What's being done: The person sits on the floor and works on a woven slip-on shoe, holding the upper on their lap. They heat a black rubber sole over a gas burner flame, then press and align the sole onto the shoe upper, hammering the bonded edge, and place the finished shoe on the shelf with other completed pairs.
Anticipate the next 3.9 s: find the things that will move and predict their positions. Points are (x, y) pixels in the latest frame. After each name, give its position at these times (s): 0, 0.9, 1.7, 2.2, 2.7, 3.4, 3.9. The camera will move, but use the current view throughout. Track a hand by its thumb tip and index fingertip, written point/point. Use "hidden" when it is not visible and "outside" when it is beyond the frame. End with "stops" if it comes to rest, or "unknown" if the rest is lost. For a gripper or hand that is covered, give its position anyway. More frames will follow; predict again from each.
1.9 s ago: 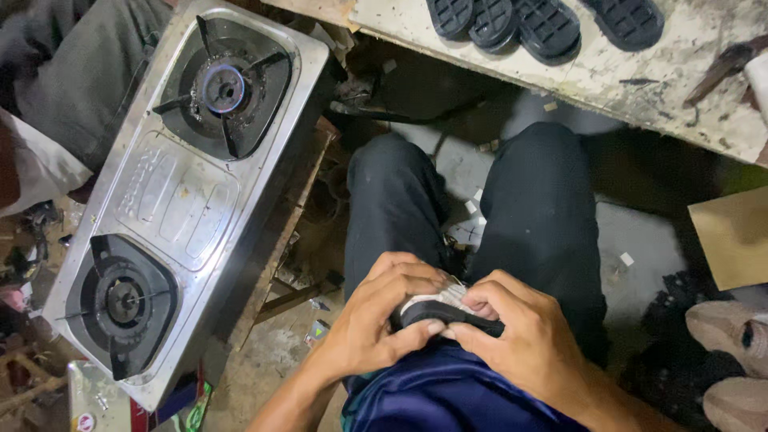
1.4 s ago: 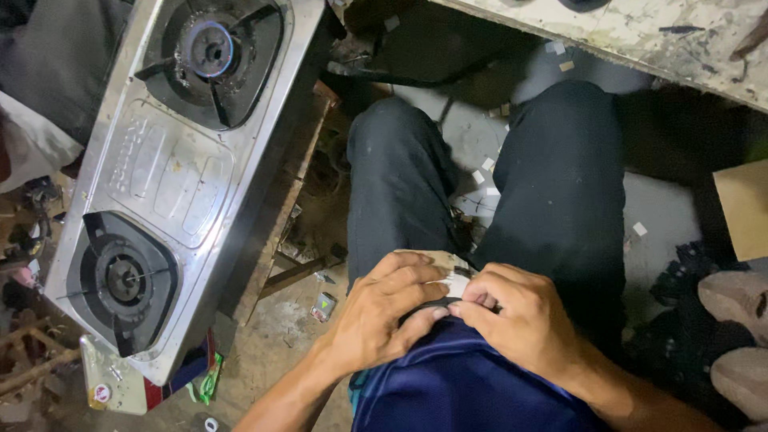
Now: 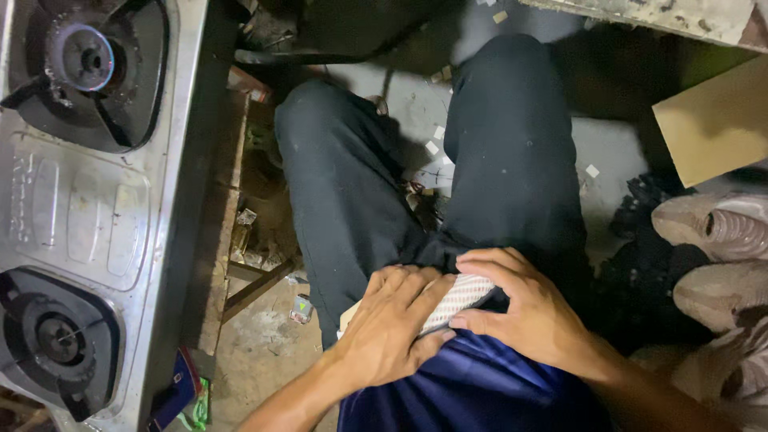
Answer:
white woven slip-on shoe with black sole: (438, 302) (421, 269) (428, 266) (404, 298) (428, 289) (365, 299) (423, 307)
left hand: (446, 340)/(451, 277) (395, 295)/(396, 223) (349, 237)/(338, 166) (378, 333)/(376, 297) (422, 325)/(422, 296) (273, 323)/(269, 255) (387, 213)/(388, 168)
right hand: (459, 323)/(463, 273) (484, 276)/(448, 228) (463, 290)/(441, 243) (438, 324)/(432, 296) (439, 312)/(451, 292) (444, 330)/(426, 286) outside

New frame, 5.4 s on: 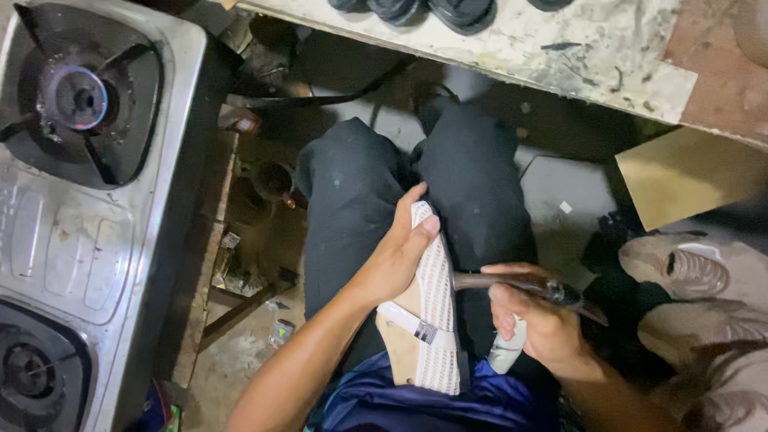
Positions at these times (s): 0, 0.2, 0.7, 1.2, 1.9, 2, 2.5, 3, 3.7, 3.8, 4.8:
white woven slip-on shoe with black sole: (424, 306) (423, 305) (424, 278) (407, 289) (433, 385) (432, 401) (457, 365) (408, 238) (425, 234) (426, 242) (414, 243)
hammer with white-wrapped handle: (526, 302) (520, 299) (506, 240) (487, 247) (582, 398) (578, 402) (600, 394) (511, 417) (495, 336) (499, 322) (497, 244)
left hand: (430, 223)/(424, 187) (432, 224)/(417, 184) (462, 266)/(410, 184) (432, 273)/(415, 176) (458, 424)/(471, 349) outside/(486, 350) outside/(504, 410) (393, 246)/(439, 248) (405, 254)/(447, 257) (404, 257)/(450, 267) (397, 261)/(445, 278)
right hand: (499, 291)/(483, 268) (499, 297)/(489, 274) (481, 252)/(477, 242) (478, 248)/(458, 221) (517, 394)/(498, 355) (523, 399)/(504, 368) (536, 353)/(530, 307) (477, 370)/(478, 334) (467, 322)/(472, 299) (463, 305)/(468, 282) (464, 238)/(463, 232)

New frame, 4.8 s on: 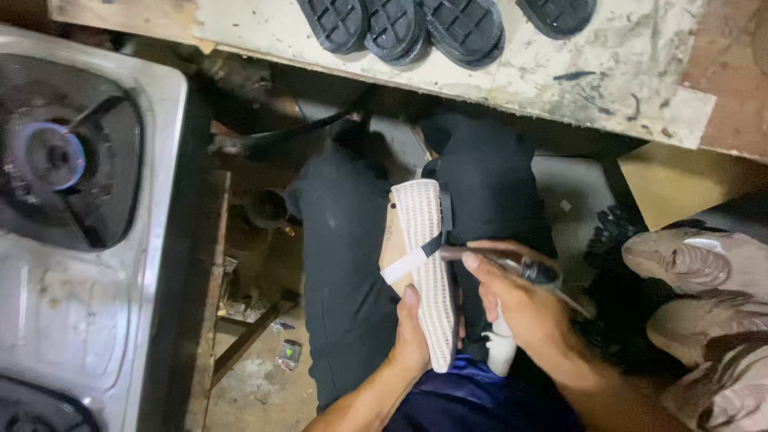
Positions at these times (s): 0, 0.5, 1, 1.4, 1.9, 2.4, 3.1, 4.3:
white woven slip-on shoe with black sole: (422, 266) (436, 329) (445, 318) (446, 318) (444, 316) (441, 369) outside (423, 297)
hammer with white-wrapped handle: (516, 282) (536, 319) (552, 311) (553, 298) (558, 277) (588, 377) (606, 426) (550, 399)
left hand: (406, 288)/(456, 300) (409, 270)/(420, 234) (434, 251)/(442, 236) (440, 268)/(439, 249) (445, 287)/(434, 247) (457, 405)/(442, 345) outside/(440, 424) (404, 321)/(446, 303)
right hand: (476, 266)/(474, 257) (505, 313)/(487, 295) (499, 297)/(488, 280) (513, 287)/(494, 272) (519, 277)/(493, 258) (541, 381)/(522, 338) outside/(517, 392) (497, 389)/(484, 339)

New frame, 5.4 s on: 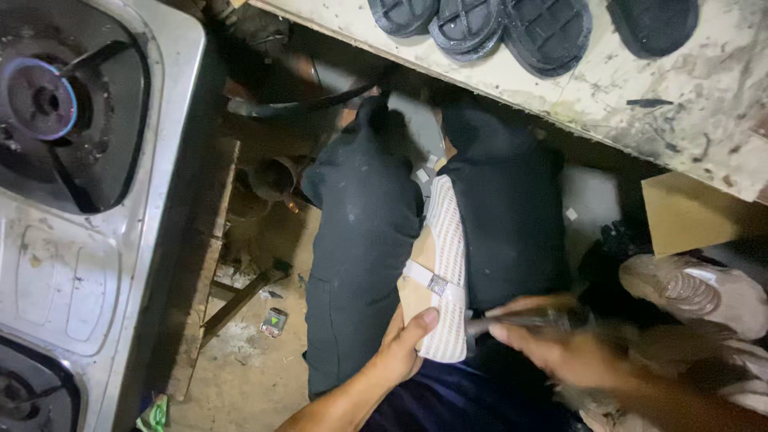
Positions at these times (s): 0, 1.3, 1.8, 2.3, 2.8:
white woven slip-on shoe with black sole: (439, 276) (445, 242) (447, 234) (457, 227) (459, 232)
hammer with white-wrapped handle: (552, 330) outside (709, 388) outside (516, 253)
left hand: (430, 315)/(443, 284) (371, 260)/(371, 223) (378, 248)/(377, 215) (382, 225)/(384, 197) (419, 262)/(405, 198)
right hand: (496, 331)/(492, 327) (582, 431)/(587, 397) (535, 324)/(560, 328) outside (514, 297)/(531, 261)

